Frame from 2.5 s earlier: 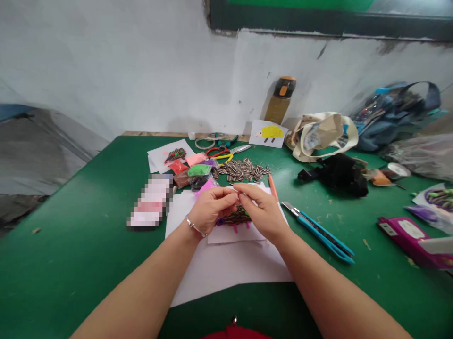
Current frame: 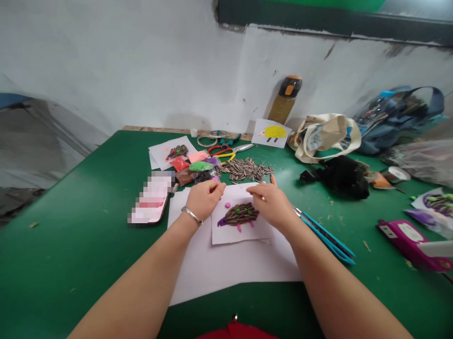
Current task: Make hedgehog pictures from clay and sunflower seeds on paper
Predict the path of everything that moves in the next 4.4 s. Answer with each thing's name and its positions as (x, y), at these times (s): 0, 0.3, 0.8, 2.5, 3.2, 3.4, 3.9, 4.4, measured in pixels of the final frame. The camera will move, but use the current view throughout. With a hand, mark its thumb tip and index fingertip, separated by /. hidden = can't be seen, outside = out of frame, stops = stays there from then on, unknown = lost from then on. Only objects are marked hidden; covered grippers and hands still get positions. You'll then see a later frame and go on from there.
paper card with seed and clay hedgehog: (239, 216) (239, 216) (245, 214) (254, 198) stops
small pink clay ball: (227, 205) (227, 205) (227, 205) (236, 184) stops
left hand: (224, 184)/(222, 198) (223, 189)/(225, 197) (224, 189)/(226, 193) (233, 191)/(225, 199) (233, 188)/(225, 199) (234, 196)/(224, 200) (233, 189)/(227, 198) (234, 198)/(223, 201)
right hand: (256, 194)/(244, 193) (258, 198)/(250, 199) (259, 199)/(256, 203) (262, 180)/(265, 183) stops

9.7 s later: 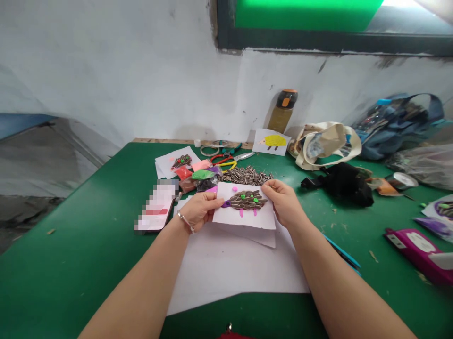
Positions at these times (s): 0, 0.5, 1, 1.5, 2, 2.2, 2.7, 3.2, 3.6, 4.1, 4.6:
paper card with seed and clay hedgehog: (244, 204) (240, 198) (239, 196) (237, 195) (232, 193) (215, 178) (181, 157) (178, 160) stops
small blank white paper card: (256, 236) (256, 236) (256, 236) (256, 236) (256, 236) (256, 236) (256, 236) (256, 236) (253, 217) (254, 218) (250, 220)
small pink clay ball: (235, 189) (230, 184) (229, 183) (228, 183) (223, 181) (205, 167) hidden hidden hidden hidden hidden
left hand: (229, 201)/(227, 202) (227, 196)/(224, 197) (226, 196)/(222, 199) (224, 192)/(220, 198) (216, 185)/(216, 191) (199, 175)/(201, 177) (166, 154)/(167, 155) unknown
right hand: (262, 187)/(265, 189) (259, 188)/(257, 195) (259, 187)/(258, 195) (261, 187)/(263, 196) (255, 192)/(253, 195) (254, 190)/(250, 190) (251, 193)/(247, 193) (248, 198)/(243, 198) (258, 196)/(253, 193) (251, 204)/(243, 206) (248, 207)/(243, 214)

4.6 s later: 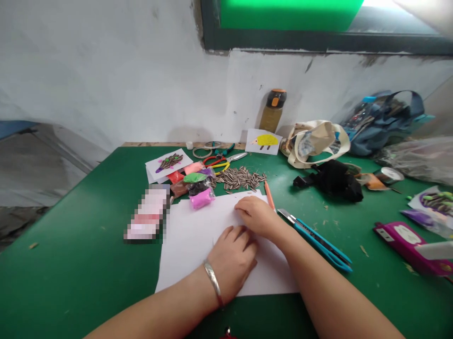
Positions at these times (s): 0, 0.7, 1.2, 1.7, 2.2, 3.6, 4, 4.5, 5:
small blank white paper card: (241, 223) (241, 223) (236, 217) (232, 217) (235, 219) (241, 226) (241, 225) (237, 224) (240, 219)
left hand: (256, 258)/(257, 250) (256, 256)/(258, 243) (255, 257)/(258, 242) (256, 256)/(256, 243) (270, 304)/(264, 241) (278, 298)/(278, 259) (277, 298)/(277, 258) (277, 299)/(272, 248) (277, 299)/(270, 246)
right hand: (241, 209)/(236, 216) (246, 205)/(237, 202) (253, 193)/(248, 196) (245, 208)/(237, 208) (250, 213)/(241, 212) (249, 213)/(244, 211) (251, 214)/(246, 209) (243, 212)/(241, 216) (265, 190)/(266, 188)

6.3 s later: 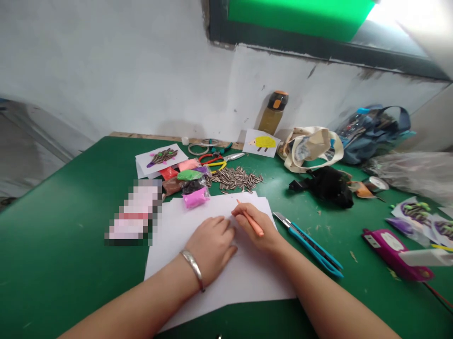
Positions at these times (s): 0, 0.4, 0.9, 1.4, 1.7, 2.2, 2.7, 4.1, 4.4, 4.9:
orange pen: (251, 220) (258, 215) (266, 211) (259, 217) (257, 220) (257, 219) (257, 220) (259, 218) (256, 221) (254, 224)
left hand: (236, 248)/(236, 239) (220, 246)/(224, 218) (219, 252)/(222, 216) (221, 253)/(226, 218) (223, 255)/(226, 218) (224, 252)/(226, 218) (225, 254)/(230, 225) (218, 250)/(223, 219) stops
right hand: (239, 217)/(234, 216) (246, 210)/(239, 202) (260, 202)/(249, 209) (248, 212)/(248, 221) (247, 218)/(247, 221) (247, 217)/(248, 221) (250, 217)/(251, 222) (248, 213)/(252, 221) (246, 218)/(248, 224) (244, 223)/(245, 226)

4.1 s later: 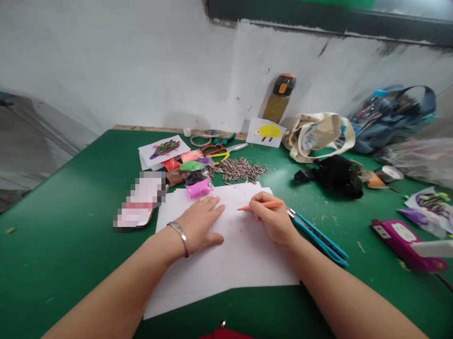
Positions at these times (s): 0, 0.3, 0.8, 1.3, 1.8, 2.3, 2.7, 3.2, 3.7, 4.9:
orange pen: (261, 206) (259, 209) (257, 212) (255, 215) (253, 217) (253, 216) (253, 216) (254, 212) (258, 208) (268, 205)
right hand: (251, 203)/(254, 211) (249, 208)/(251, 213) (246, 213)/(248, 216) (246, 218)/(244, 218) (245, 220)/(243, 221) (245, 220)/(243, 221) (245, 218)/(243, 220) (246, 213)/(245, 216) (250, 208)/(250, 213) (261, 205)/(262, 209)

